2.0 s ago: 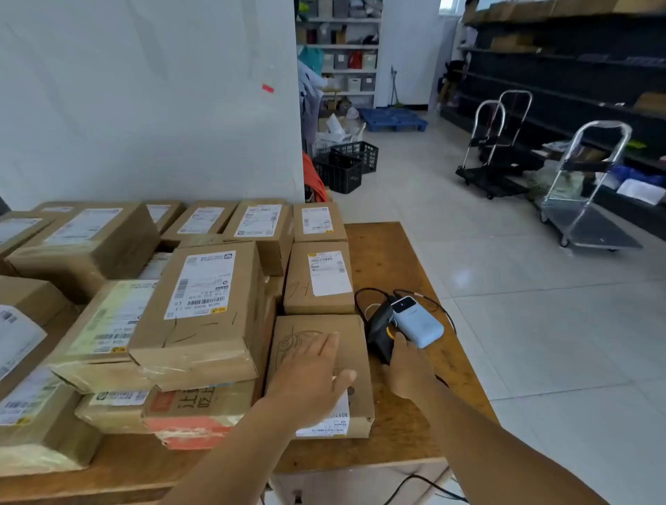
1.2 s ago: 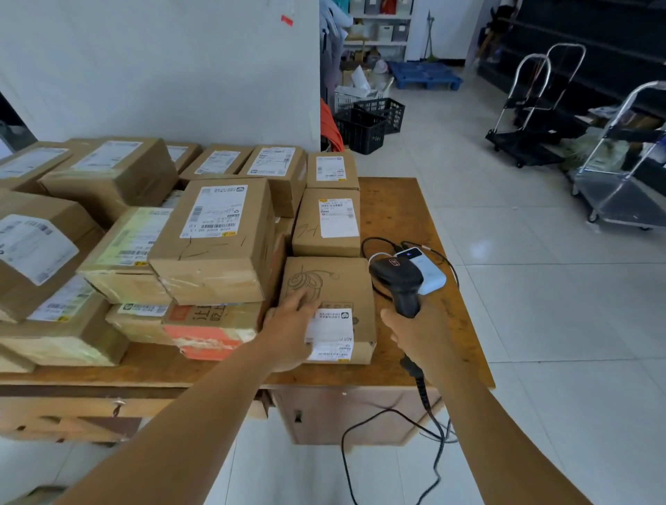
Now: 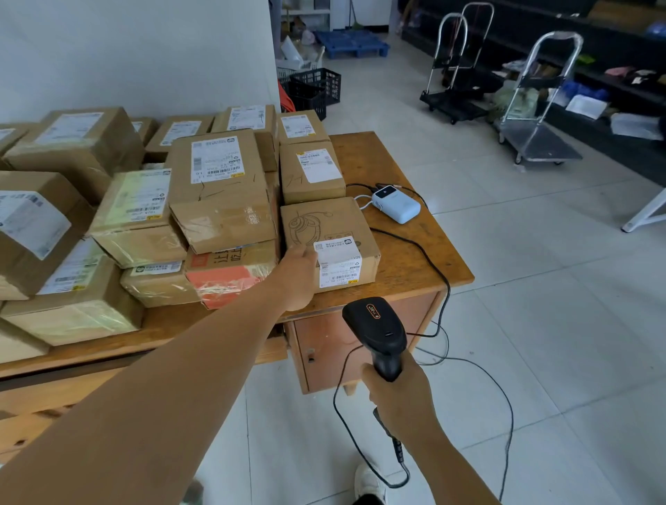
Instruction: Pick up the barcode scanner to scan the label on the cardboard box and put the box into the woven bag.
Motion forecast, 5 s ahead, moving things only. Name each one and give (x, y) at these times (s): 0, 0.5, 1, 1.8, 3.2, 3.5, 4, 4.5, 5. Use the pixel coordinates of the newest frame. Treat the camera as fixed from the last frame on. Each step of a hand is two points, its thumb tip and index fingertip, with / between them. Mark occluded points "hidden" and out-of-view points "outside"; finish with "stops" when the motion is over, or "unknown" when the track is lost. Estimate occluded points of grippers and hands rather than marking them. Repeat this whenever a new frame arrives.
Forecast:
black barcode scanner: (380, 338) (393, 246) (404, 221) (375, 70) outside outside outside outside outside
cardboard box with headset drawing: (329, 244) (327, 243) (346, 246) (262, 77) outside outside outside outside outside
left hand: (302, 276)/(313, 253) (313, 273)/(302, 250) (348, 249)/(324, 252) (262, 90)/(209, 81) outside outside outside outside outside
right hand: (365, 371)/(375, 373) (376, 266)/(384, 275) (393, 239)/(402, 244) (358, 104)/(358, 105) outside outside outside outside outside

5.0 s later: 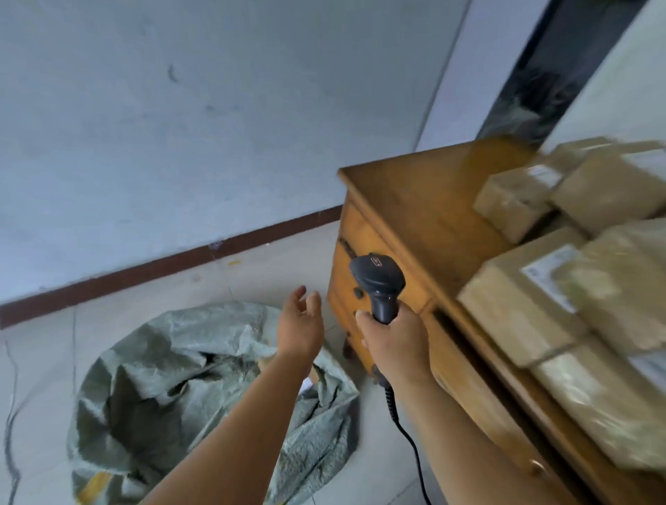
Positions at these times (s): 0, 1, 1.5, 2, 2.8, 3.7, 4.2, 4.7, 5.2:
black barcode scanner: (380, 286) outside outside outside (506, 255) (260, 319) (269, 338) (277, 328) (325, 267)
cardboard box with label folded over edge: (619, 283) (664, 275) (665, 281) (642, 280) (384, 248) (217, 380) (240, 352) (248, 341) (245, 343)
left hand: (313, 289)/(303, 283) outside/(662, 221) outside/(646, 216) outside/(607, 228) (374, 269)/(380, 284) (201, 372)/(191, 383) (233, 349)/(224, 354) (242, 342)/(230, 334) (275, 265)/(272, 263)
right hand: (361, 311)/(372, 323) outside outside outside (467, 272)/(506, 312) (249, 334)/(258, 345) (264, 347)/(269, 355) (270, 337)/(274, 345) (309, 278)/(312, 298)

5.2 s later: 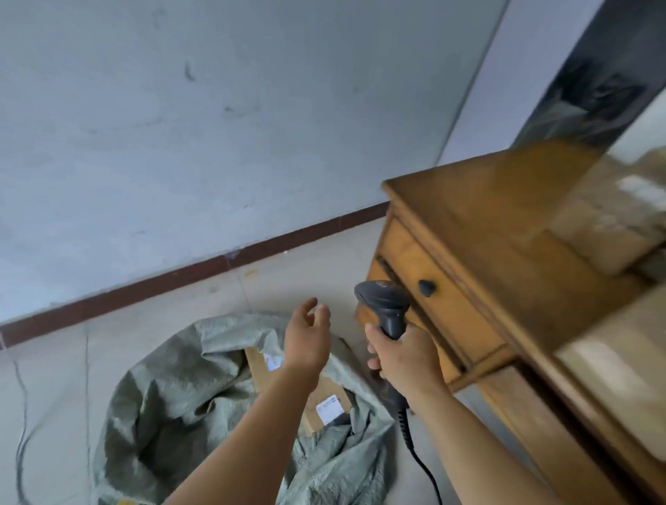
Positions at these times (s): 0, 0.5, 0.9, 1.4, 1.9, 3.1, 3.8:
black barcode scanner: (388, 311) outside outside outside outside outside (378, 377)
cardboard box with white label: (624, 373) (624, 373) (624, 373) outside outside (639, 332) (301, 408)
left hand: (323, 305)/(315, 298) (656, 308)/(595, 280) outside outside outside/(655, 310) (636, 340)/(565, 341) (295, 426)/(265, 438)
right hand: (369, 326)/(373, 351) outside outside outside outside outside (357, 381)/(394, 411)

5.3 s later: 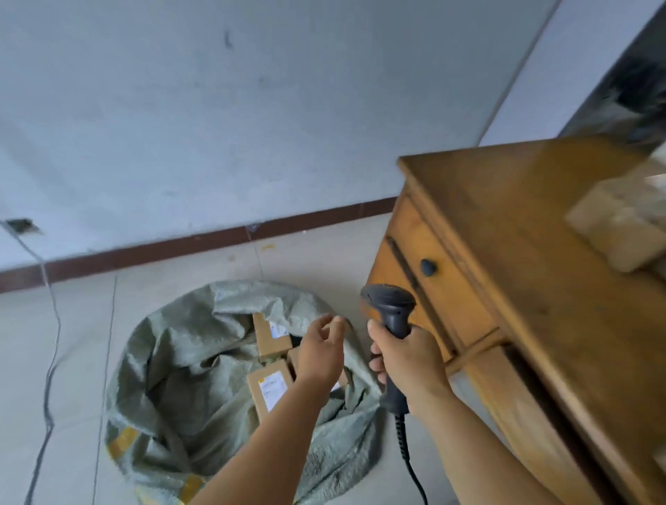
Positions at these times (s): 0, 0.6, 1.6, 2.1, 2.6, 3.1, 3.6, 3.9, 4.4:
black barcode scanner: (393, 315) outside hidden hidden hidden outside outside (456, 312) (270, 348)
taped cardboard box with pen-marked label: outside outside outside outside outside outside outside (360, 318) (202, 402)
left hand: (344, 315)/(337, 313) outside/(659, 340) outside outside outside outside (528, 346)/(502, 340) (309, 325)/(296, 328) (192, 413)/(169, 418)
right hand: (374, 322)/(380, 350) outside unknown

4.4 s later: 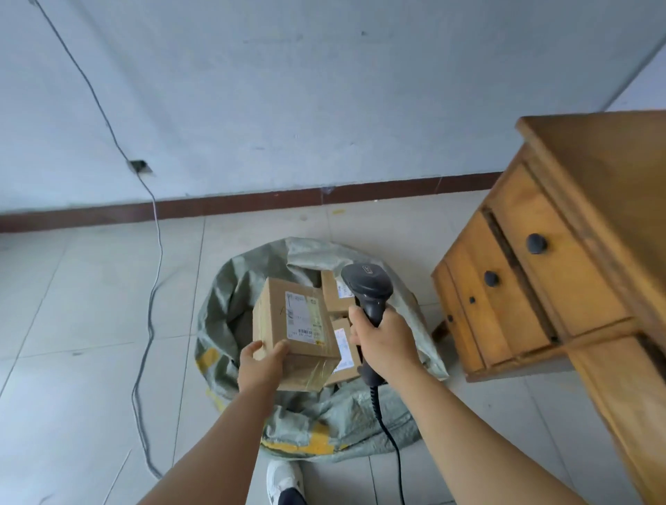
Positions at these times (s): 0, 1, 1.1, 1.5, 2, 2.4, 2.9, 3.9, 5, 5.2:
black barcode scanner: (369, 295) (364, 327) (387, 316) (657, 294) hidden hidden hidden hidden hidden hidden
taped cardboard box with pen-marked label: (297, 333) (294, 370) stops
left hand: (286, 342)/(264, 343) (315, 350)/(306, 342) (335, 330)/(325, 323) (514, 276)/(490, 267) outside unknown
right hand: (350, 307)/(353, 324) (350, 331)/(353, 343) (370, 323)/(372, 340) (603, 288)/(612, 330) unknown

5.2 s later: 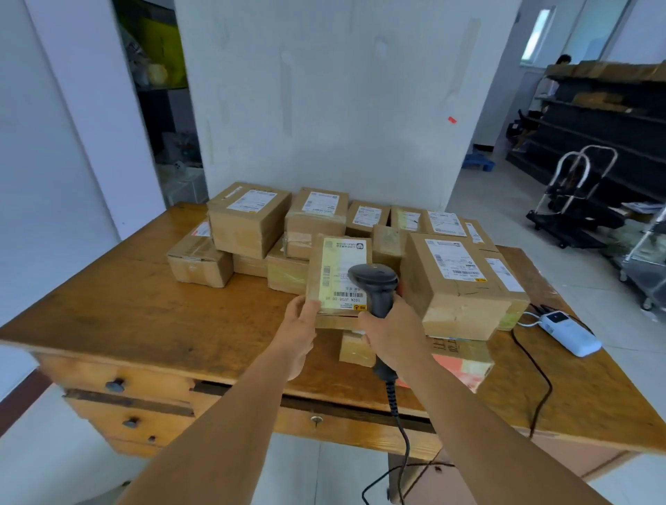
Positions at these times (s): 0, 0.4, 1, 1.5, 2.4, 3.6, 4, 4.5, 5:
black barcode scanner: (378, 294) (210, 337) outside outside outside (403, 308) (417, 291) (410, 286) (380, 309)
cardboard box with yellow-taped label: (339, 281) (158, 346) outside outside outside hidden hidden hidden hidden
small cardboard box with scribbled label: (357, 349) (357, 349) (357, 349) (357, 349) (357, 349) (357, 349) (375, 321) (375, 320) (349, 312)
left hand: (312, 304)/(310, 298) (135, 379)/(133, 382) outside outside outside (341, 333)/(328, 315) (353, 318)/(341, 306) (351, 323)/(343, 319) (327, 333)/(324, 324)
right hand: (357, 315)/(364, 315) (192, 375)/(206, 373) outside outside outside (384, 321)/(394, 337) (398, 299)/(401, 307) (392, 293)/(396, 300) (365, 320)/(372, 328)

